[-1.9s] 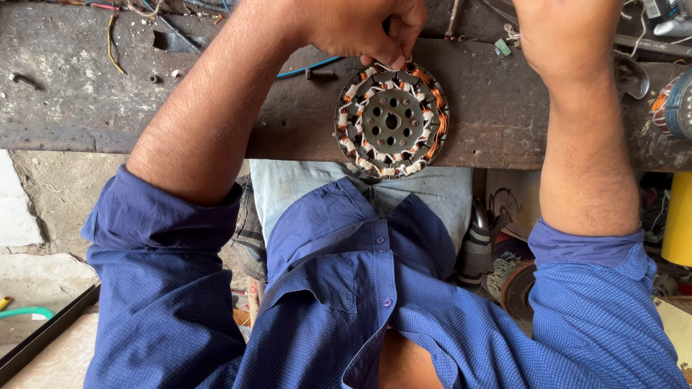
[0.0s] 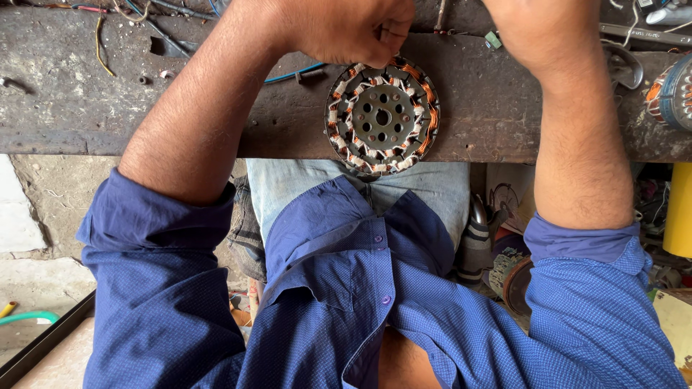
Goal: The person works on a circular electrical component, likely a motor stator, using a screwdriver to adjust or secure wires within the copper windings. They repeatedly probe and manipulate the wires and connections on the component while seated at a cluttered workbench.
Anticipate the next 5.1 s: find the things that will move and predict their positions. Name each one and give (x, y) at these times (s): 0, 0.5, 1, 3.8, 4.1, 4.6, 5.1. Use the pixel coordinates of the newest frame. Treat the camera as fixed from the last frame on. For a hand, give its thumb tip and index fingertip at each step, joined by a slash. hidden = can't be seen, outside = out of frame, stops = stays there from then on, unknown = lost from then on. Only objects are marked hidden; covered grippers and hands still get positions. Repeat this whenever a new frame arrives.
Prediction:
yellow-handled tester screwdriver: hidden hidden hidden outside outside (435, 74) (439, 89)
left hand: (381, 61)/(379, 47) (392, 68)/(391, 40) (425, 21)/(406, 3) (417, 1)/outside outside outside outside

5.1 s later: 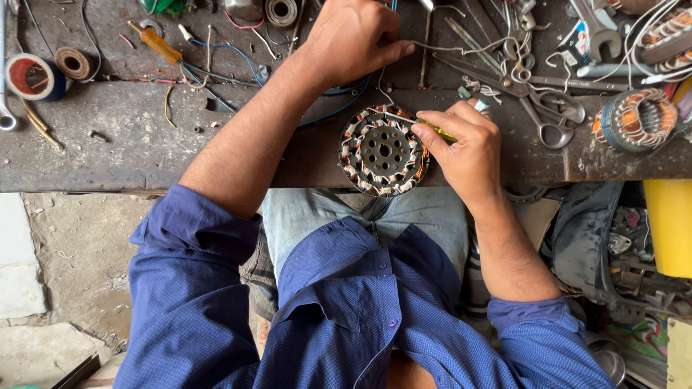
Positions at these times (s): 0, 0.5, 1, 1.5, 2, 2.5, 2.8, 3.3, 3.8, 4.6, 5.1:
yellow-handled tester screwdriver: (435, 130) (435, 126) (438, 126) (439, 123) (441, 125) (436, 115) (467, 114) (499, 61) outside outside outside
left hand: (410, 51)/(382, 42) (410, 53)/(383, 44) (408, 56)/(382, 47) (408, 57)/(381, 48) (406, 60)/(380, 50) (410, 59)/(385, 50) (409, 52)/(380, 42) (411, 53)/(383, 48) (390, 115)/(394, 109) outside (404, 8)/outside
right hand: (415, 128)/(423, 111) (414, 123)/(421, 107) (412, 124)/(421, 109) (414, 121)/(421, 107) (414, 120)/(420, 107) (415, 115)/(422, 105) (457, 112)/(453, 96) (470, 65)/(488, 33) outside outside outside

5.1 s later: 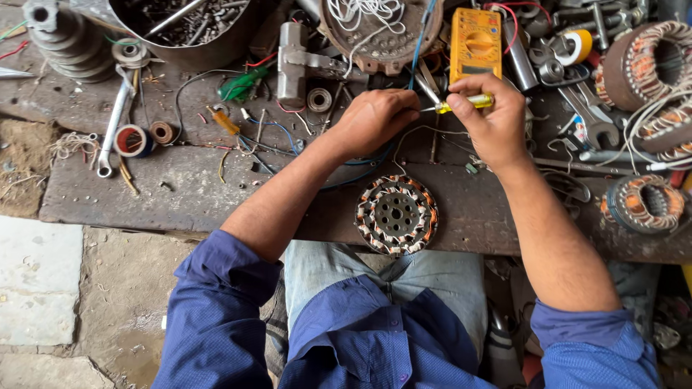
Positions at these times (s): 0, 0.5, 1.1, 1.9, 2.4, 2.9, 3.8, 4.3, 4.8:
yellow-handled tester screwdriver: (460, 105) (447, 111) (443, 125) (438, 152) (438, 152) (436, 115) (476, 113) (454, 133) (449, 169)
left hand: (415, 115)/(413, 109) (412, 100)/(392, 104) (419, 109)/(399, 123) (425, 134)/(411, 132) (422, 136)/(411, 133) (408, 92)/(402, 110) (426, 116)/(417, 130) (422, 120)/(415, 128) (422, 113)/(414, 113)
right hand: (450, 98)/(454, 89) (428, 116)/(435, 95) (422, 131)/(431, 108) (420, 24)/(432, 14) unknown

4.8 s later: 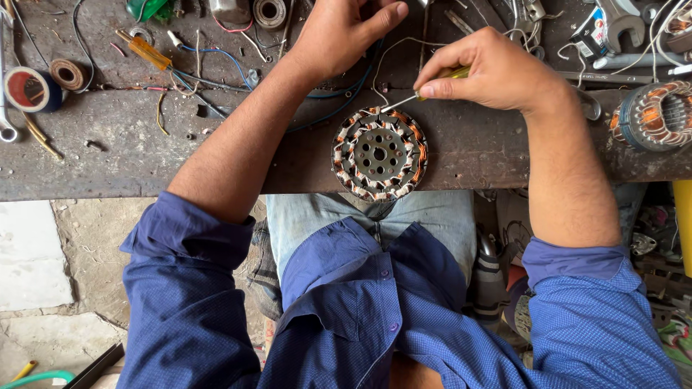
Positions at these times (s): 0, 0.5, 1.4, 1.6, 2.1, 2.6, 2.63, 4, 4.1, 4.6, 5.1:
yellow-handled tester screwdriver: (438, 83) (436, 81) (470, 59) (461, 73) (438, 90) (431, 88) (431, 87) (451, 70) (445, 69) (451, 51) (450, 48)
left hand: (402, 10)/(393, 11) (406, 22)/(393, 24) (384, 107)/(386, 104) (384, 103)/(383, 103) (387, 100)/(383, 99) (391, 100)/(393, 90) (390, 102)/(393, 90) (375, 114)/(380, 101) (373, 112)/(375, 98) stops
right hand: (426, 97)/(419, 86) (424, 96)/(419, 81) (467, 59)/(467, 56) (459, 76)/(455, 65) (434, 92)/(425, 85) (426, 96)/(420, 81) (426, 96)/(421, 81) (427, 85)/(438, 70) (428, 75)/(440, 61) (436, 56)/(444, 54) (436, 50)/(443, 49)

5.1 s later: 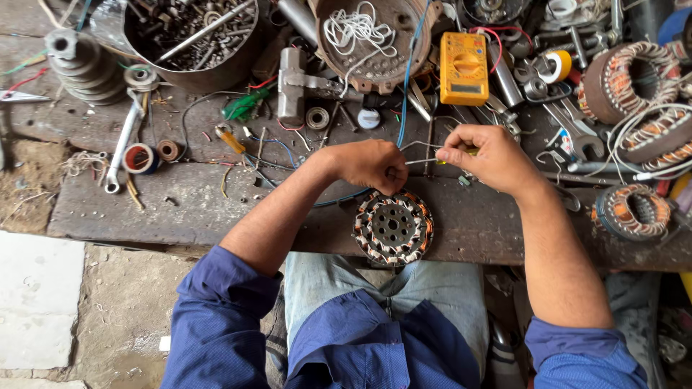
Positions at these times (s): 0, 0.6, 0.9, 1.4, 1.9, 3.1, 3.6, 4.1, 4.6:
yellow-handled tester screwdriver: (451, 157) (451, 155) (451, 156) (450, 156) (451, 153) (436, 208) (432, 204) (433, 204) (434, 197)
right hand: (440, 157)/(445, 157) (439, 155)/(443, 155) (438, 155)/(443, 154) (439, 155)/(443, 154) (440, 150)/(444, 153) (426, 209)/(429, 198) (418, 202)/(426, 200) (419, 202)/(430, 205) (419, 200)/(429, 198)

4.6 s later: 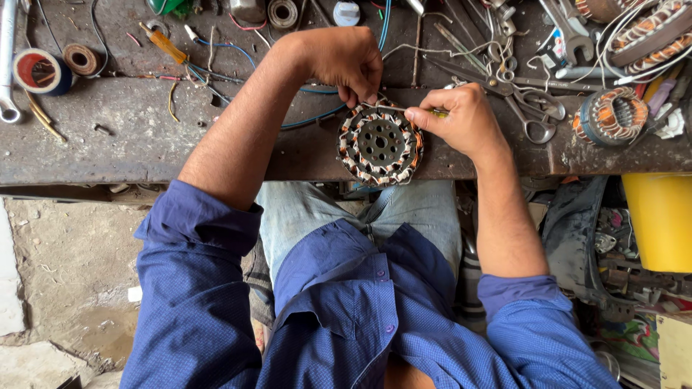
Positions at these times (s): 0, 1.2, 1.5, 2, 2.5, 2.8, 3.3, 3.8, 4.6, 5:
yellow-handled tester screwdriver: (425, 111) (440, 92) outside (458, 3) (461, 6) (459, 1) outside (461, 11) (427, 23) (436, 26)
left hand: (373, 105)/(369, 102) (381, 111)/(374, 101) (387, 103)/(381, 101) (379, 107)/(386, 101) (378, 105)/(379, 100) (379, 106)/(377, 99) (384, 105)/(381, 100) (398, 14)/(368, 8) (402, 5)/(376, 20) outside/(363, 10)
right hand: (409, 115)/(418, 113) (422, 89)/(436, 88) outside outside/(443, 1) outside/(443, 3) outside outside (442, 1)/(440, 7) (415, 39)/(413, 24) (427, 37)/(419, 24)

